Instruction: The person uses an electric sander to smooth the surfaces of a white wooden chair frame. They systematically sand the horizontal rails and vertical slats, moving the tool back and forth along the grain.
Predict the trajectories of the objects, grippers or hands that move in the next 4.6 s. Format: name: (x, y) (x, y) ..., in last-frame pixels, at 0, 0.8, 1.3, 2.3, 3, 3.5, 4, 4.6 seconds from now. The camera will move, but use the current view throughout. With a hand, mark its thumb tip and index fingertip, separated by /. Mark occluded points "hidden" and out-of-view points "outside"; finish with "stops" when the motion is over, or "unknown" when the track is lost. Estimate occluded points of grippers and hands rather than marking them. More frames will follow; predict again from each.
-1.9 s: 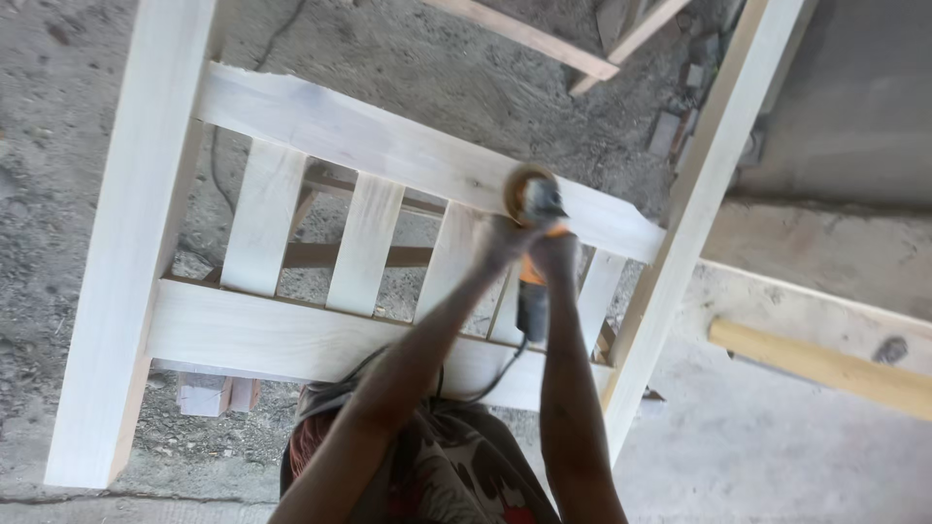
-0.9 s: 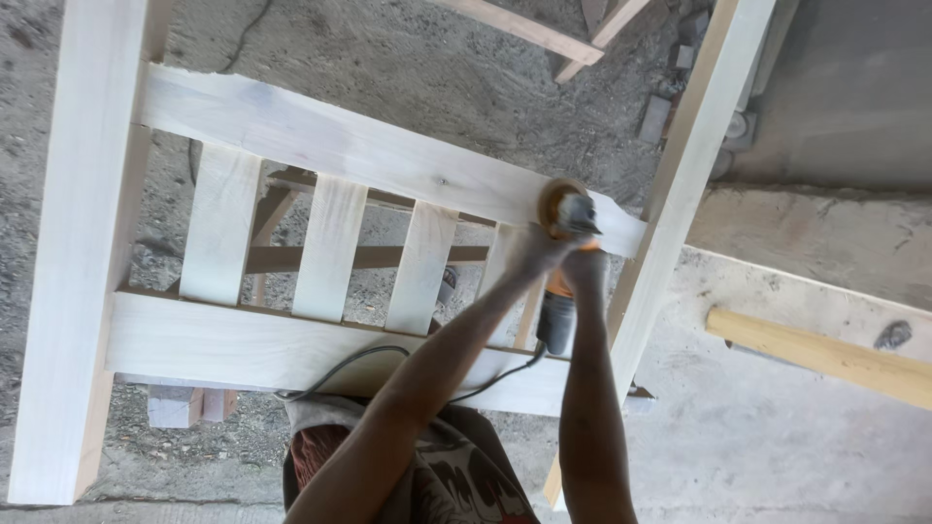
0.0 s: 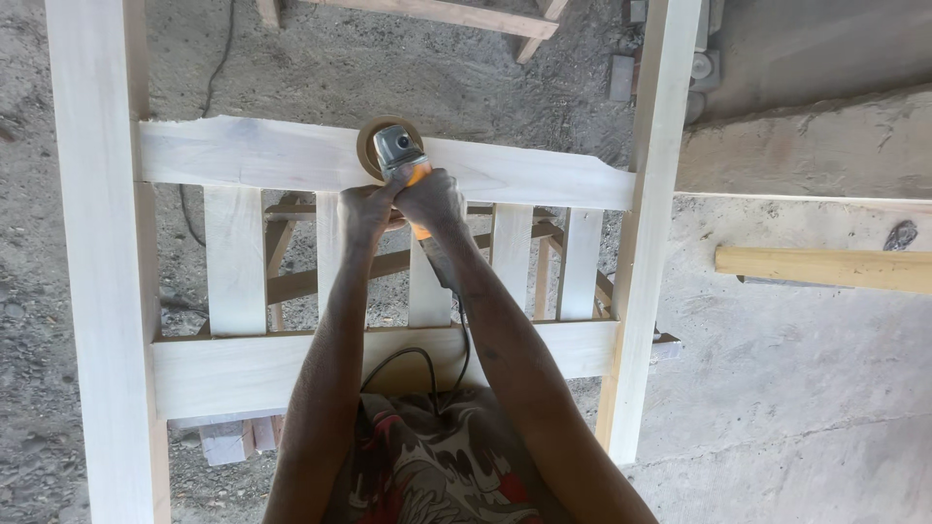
orange and grey electric disc sander: (417, 195) (546, 237) (374, 206) (498, 224) (502, 228) (542, 233) (495, 223) (544, 226)
left hand: (407, 172)/(391, 175) (563, 209)/(543, 209) (360, 192)/(354, 209) (505, 200)/(489, 198) (502, 208)/(489, 221) (557, 209)/(531, 229) (495, 198)/(484, 202) (555, 206)/(532, 201)
right hand: (404, 189)/(426, 189) (537, 215)/(552, 211) (358, 207)/(381, 204) (491, 208)/(500, 221) (495, 204)/(513, 224) (540, 214)/(547, 227) (487, 207)/(498, 222) (536, 209)/(544, 209)

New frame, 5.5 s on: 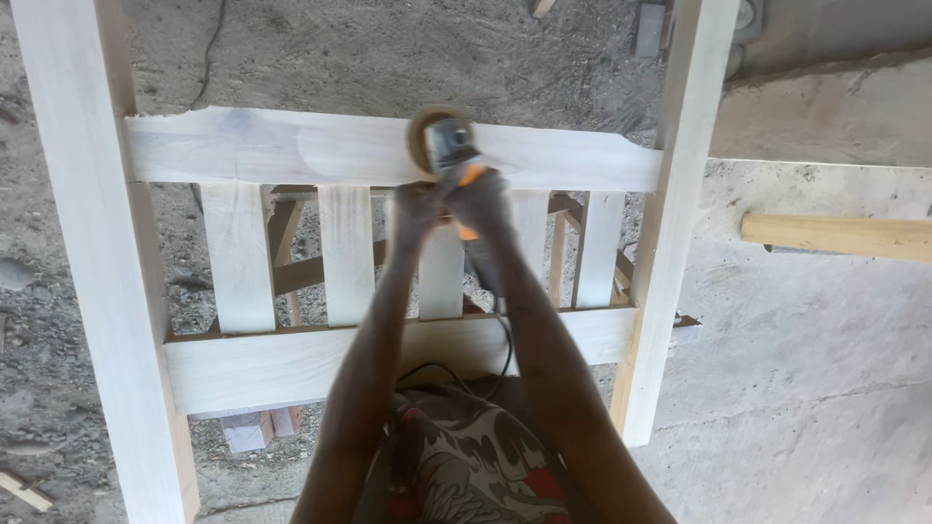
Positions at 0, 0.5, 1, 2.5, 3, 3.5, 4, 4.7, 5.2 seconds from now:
orange and grey electric disc sander: (465, 189) (543, 223) (518, 224) (404, 211) (340, 183) (386, 189) (389, 174) (367, 171) (353, 169)
left hand: (458, 173)/(451, 195) (553, 197)/(532, 185) (523, 208)/(503, 233) (396, 193)/(387, 228) (321, 169)/(326, 201) (358, 157)/(361, 168) (370, 146)/(367, 149) (350, 140)/(346, 174) (324, 141)/(325, 155)
right hand: (453, 177)/(471, 188) (539, 198)/(543, 225) (506, 212)/(519, 214) (391, 196)/(411, 192) (333, 181)/(358, 177) (383, 161)/(402, 164) (377, 151)/(402, 160) (355, 151)/(382, 157) (343, 140)/(366, 156)

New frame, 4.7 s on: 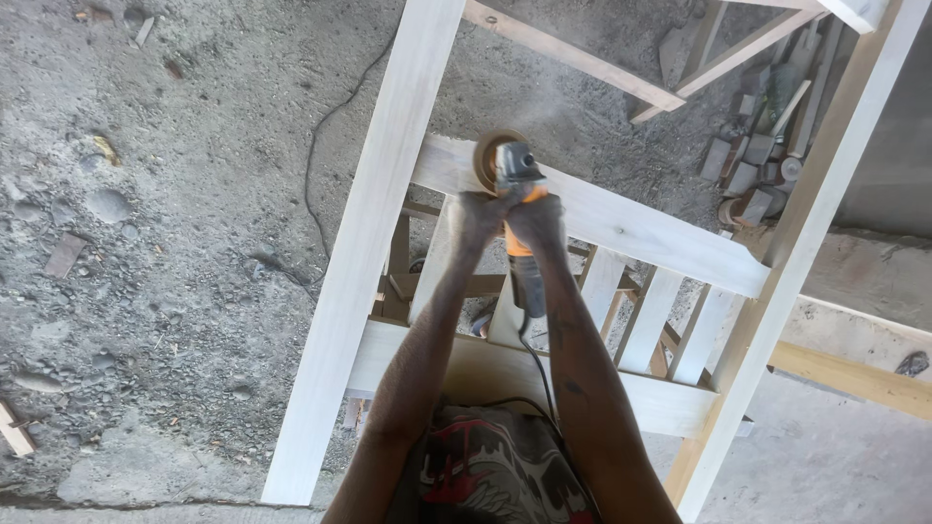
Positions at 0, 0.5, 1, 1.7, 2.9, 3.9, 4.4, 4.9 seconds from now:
orange and grey electric disc sander: (518, 217) (510, 212) (547, 230) (514, 217) (488, 222) (485, 230) (492, 222) (504, 223)
left hand: (526, 189)/(501, 215) (515, 186)/(495, 195) (561, 204)/(536, 211) (498, 216)/(489, 210) (512, 270)/(499, 256) (504, 285)/(491, 273) (509, 276)/(496, 265) (523, 274)/(511, 260)
right hand: (511, 197)/(525, 207) (503, 186)/(509, 203) (542, 205)/(551, 217) (493, 201)/(510, 209) (467, 204)/(484, 194) (462, 218)/(484, 217) (469, 207)/(490, 207) (485, 207)/(505, 202)

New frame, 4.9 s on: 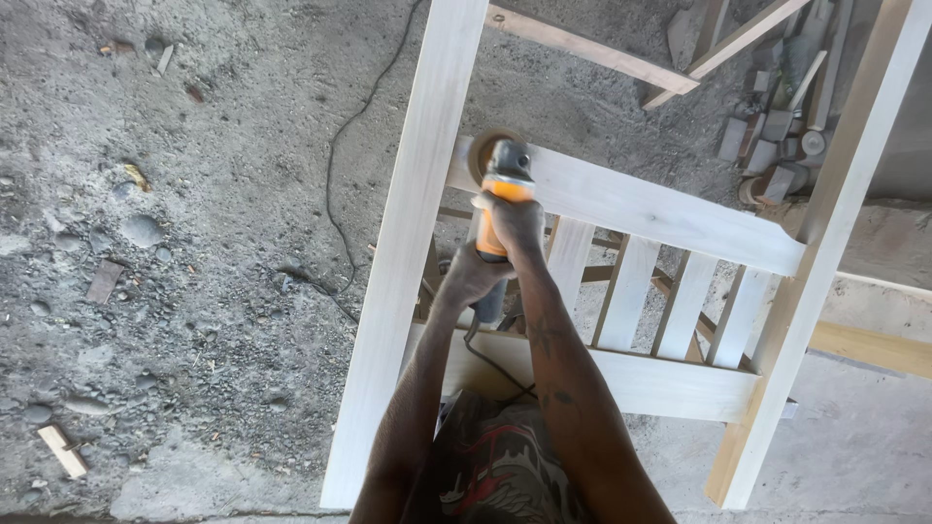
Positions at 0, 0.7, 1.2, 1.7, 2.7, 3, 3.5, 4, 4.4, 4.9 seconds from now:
orange and grey electric disc sander: (499, 218) (486, 209) (511, 216) (496, 215) (492, 214) (496, 213) (496, 214) (548, 231) (517, 222) (552, 238)
left hand: (522, 269)/(510, 255) (505, 262)/(493, 252) (528, 266)/(514, 252) (518, 265)/(505, 255) (514, 264)/(501, 255) (517, 263)/(503, 250) (516, 265)/(503, 252) (566, 276)/(553, 265) (536, 268)/(523, 255) (571, 284)/(558, 271)
right hand: (479, 203)/(500, 197) (461, 192)/(480, 185) (492, 199)/(510, 197) (476, 201)/(501, 194) (469, 200)/(494, 201) (472, 199)/(498, 199) (476, 197)/(494, 195) (533, 213)/(548, 208) (498, 201)/(510, 194) (537, 221)/(549, 219)

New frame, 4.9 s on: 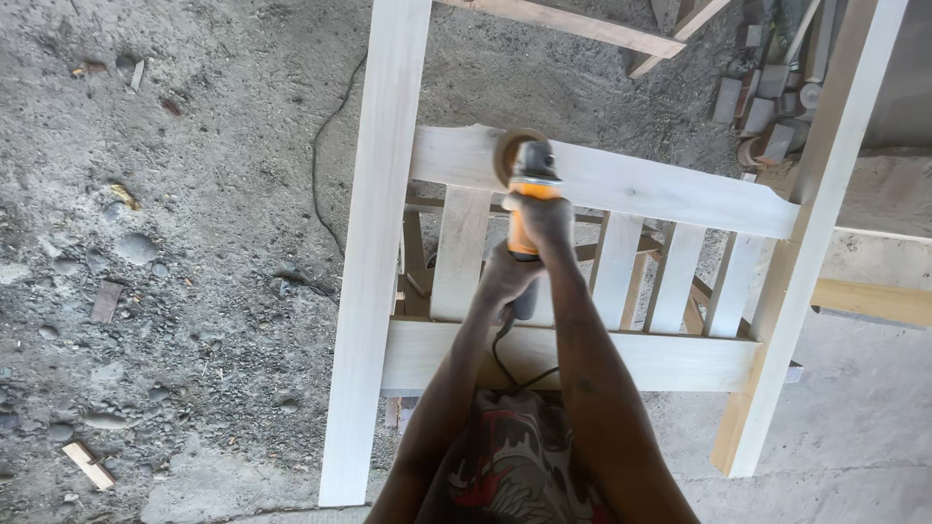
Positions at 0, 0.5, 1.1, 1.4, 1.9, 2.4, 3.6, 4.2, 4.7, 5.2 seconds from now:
orange and grey electric disc sander: (529, 218) (499, 209) (444, 204) (487, 223) (524, 243) (565, 254) (634, 240) (468, 228) (473, 217) (625, 256)
left hand: (552, 263)/(540, 251) (522, 257)/(509, 247) (472, 256)/(461, 249) (514, 268)/(502, 261) (552, 284)/(539, 269) (590, 298)/(575, 286) (654, 285)/(638, 273) (500, 266)/(485, 261) (506, 258)/(491, 247) (654, 295)/(634, 285)
right hand: (510, 202)/(525, 198) (479, 193)/(492, 188) (422, 197)/(439, 195) (466, 213)/(488, 215) (504, 231)/(524, 231) (546, 243)/(560, 241) (620, 224)/(627, 216) (446, 218)/(462, 206) (455, 211)/(469, 206) (609, 244)/(618, 240)

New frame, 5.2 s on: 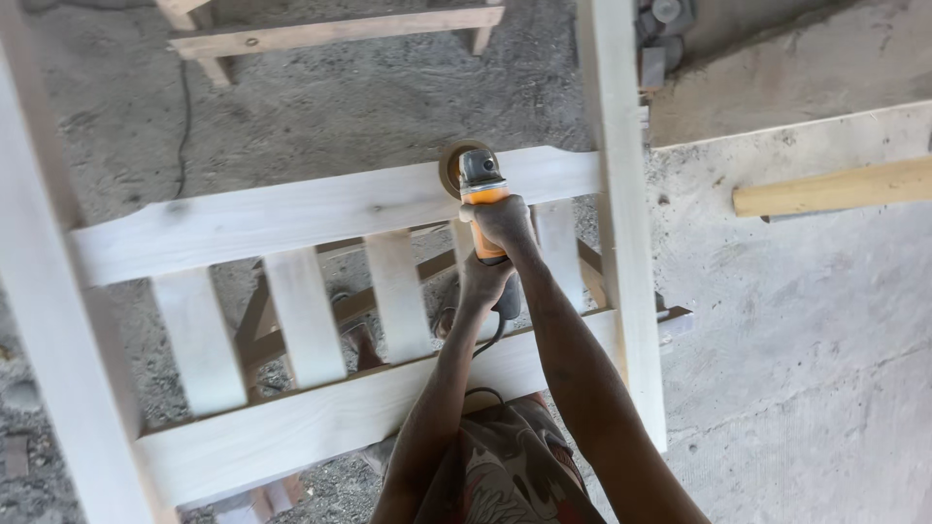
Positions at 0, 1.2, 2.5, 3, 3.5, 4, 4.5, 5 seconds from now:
orange and grey electric disc sander: (489, 223) (566, 231) (246, 291) (245, 308) (243, 292) (266, 306) (262, 308) (251, 312)
left hand: (524, 256)/(511, 249) (568, 356)/(554, 348) (322, 319)/(354, 323) (219, 334)/(251, 329) (227, 312)/(256, 306) (250, 326)/(278, 322) (245, 330)/(274, 323) (239, 335)/(265, 330)
right hand: (465, 216)/(484, 208) (547, 234)/(545, 218) (249, 316)/(253, 291) (264, 325)/(263, 291) (254, 314)/(263, 283) (280, 321)/(274, 290) (275, 328)/(274, 294) (261, 335)/(260, 298)

